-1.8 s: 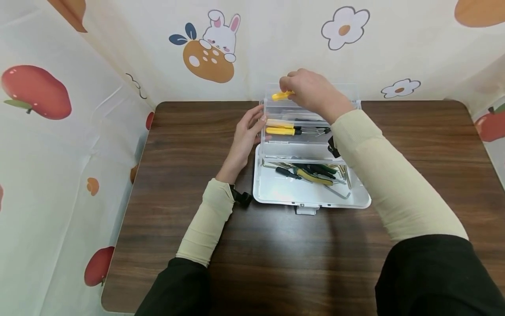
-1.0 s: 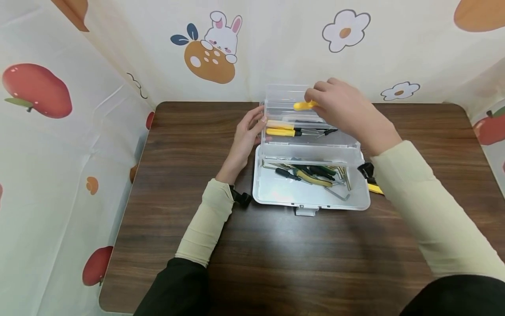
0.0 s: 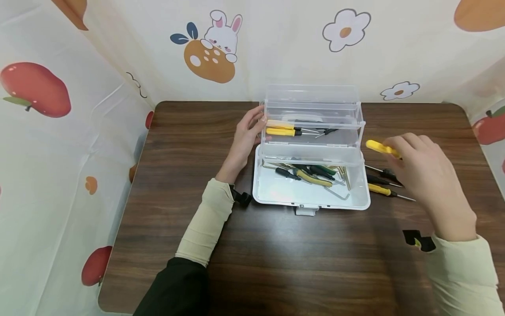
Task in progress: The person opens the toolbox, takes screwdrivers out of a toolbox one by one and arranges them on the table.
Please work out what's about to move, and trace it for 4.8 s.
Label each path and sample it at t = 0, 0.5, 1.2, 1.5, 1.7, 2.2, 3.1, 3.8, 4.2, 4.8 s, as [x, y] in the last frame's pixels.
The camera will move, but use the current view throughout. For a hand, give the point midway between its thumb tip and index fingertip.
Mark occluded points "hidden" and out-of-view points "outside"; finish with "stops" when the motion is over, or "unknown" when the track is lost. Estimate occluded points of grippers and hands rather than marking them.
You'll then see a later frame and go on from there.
yellow-handled screwdriver: [387, 150] [400, 161] [391, 164] [384, 165] [395, 166] stops
left hand: [265, 110] [266, 110] [266, 110] [265, 113] [260, 118] [263, 130] [259, 124] [254, 117] [253, 122] [253, 128]
right hand: [389, 154] [403, 165] [392, 163] [385, 156] [376, 144] [365, 134] [360, 132] [366, 131] [360, 132] [355, 134]

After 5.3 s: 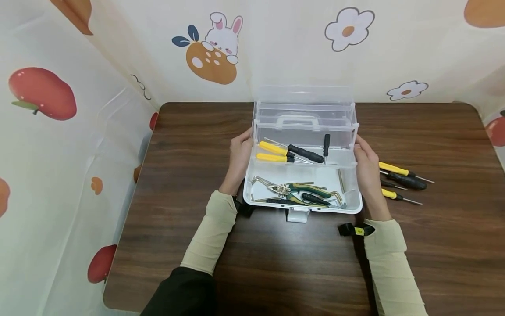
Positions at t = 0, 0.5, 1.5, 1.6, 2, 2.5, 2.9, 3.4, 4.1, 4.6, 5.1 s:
small black screwdriver: [317, 199] [317, 199] [306, 197] [306, 198] [306, 197] [311, 194] [345, 186] [389, 173] [373, 182] [376, 184] [380, 188]
right hand: [359, 136] [369, 144] [307, 204] [307, 205] [305, 203] [310, 197] [346, 186] [389, 175] [378, 187] [365, 185] [301, 197]

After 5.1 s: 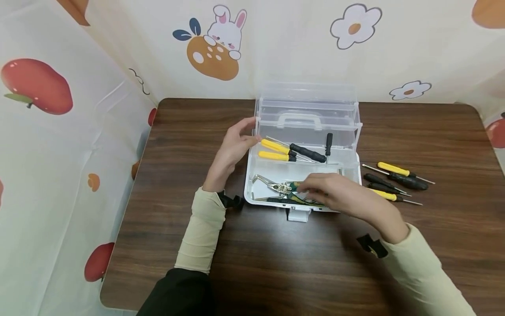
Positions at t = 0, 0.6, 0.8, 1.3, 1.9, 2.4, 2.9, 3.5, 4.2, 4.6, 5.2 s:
small black screwdriver: [292, 201] [289, 201] [289, 200] [286, 200] [295, 199] [308, 180] [368, 162] [371, 172] [368, 175] [369, 174] [372, 174]
right hand: [303, 197] [273, 201] [273, 202] [286, 204] [290, 199] [304, 184] [364, 164] [373, 169] [368, 172] [367, 173] [339, 182]

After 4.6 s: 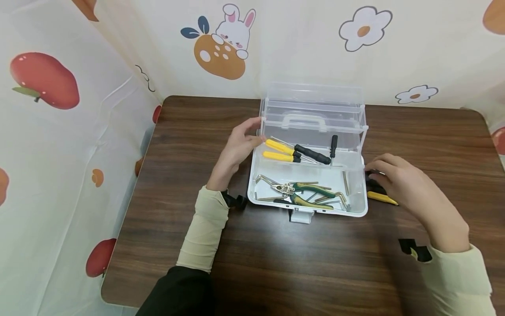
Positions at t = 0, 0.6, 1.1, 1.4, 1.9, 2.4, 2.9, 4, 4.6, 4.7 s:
small black screwdriver: [283, 201] [283, 201] [283, 201] [283, 201] [282, 200] [280, 201] [281, 201] [282, 199] [287, 188] [292, 187]
right hand: [372, 175] [344, 184] [306, 194] [289, 199] [284, 204] [280, 201] [277, 201] [281, 201] [287, 189] [292, 188]

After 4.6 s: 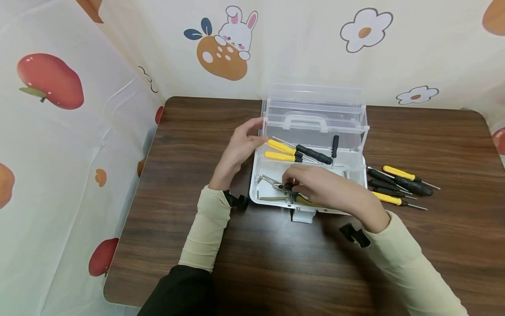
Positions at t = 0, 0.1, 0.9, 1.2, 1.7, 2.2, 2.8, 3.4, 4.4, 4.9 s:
small black screwdriver: [290, 187] [294, 186] [373, 177] [378, 182] [375, 189] [390, 190] stops
long black screwdriver: [309, 152] [309, 152] [309, 152] [309, 152] [309, 152] [309, 152] [309, 152] [308, 151] [320, 152] [350, 160]
right hand: [289, 189] [294, 187] [370, 178] [377, 182] [376, 191] [375, 185] [347, 162] [314, 156] [327, 158] [359, 164]

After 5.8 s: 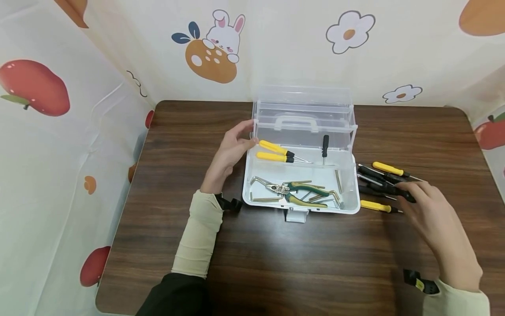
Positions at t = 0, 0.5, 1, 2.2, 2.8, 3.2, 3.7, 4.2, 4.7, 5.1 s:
long black screwdriver: [391, 190] [397, 205] [397, 205] hidden hidden hidden [401, 208] stops
tiny black screwdriver: [325, 147] [325, 147] [325, 147] [325, 147] [325, 154] [325, 155] [352, 156] [384, 154] [385, 158] [384, 161]
right hand: [401, 194] [407, 207] [406, 205] [339, 158] [330, 154] [333, 156] [358, 161] [387, 157] [389, 159] [391, 161]

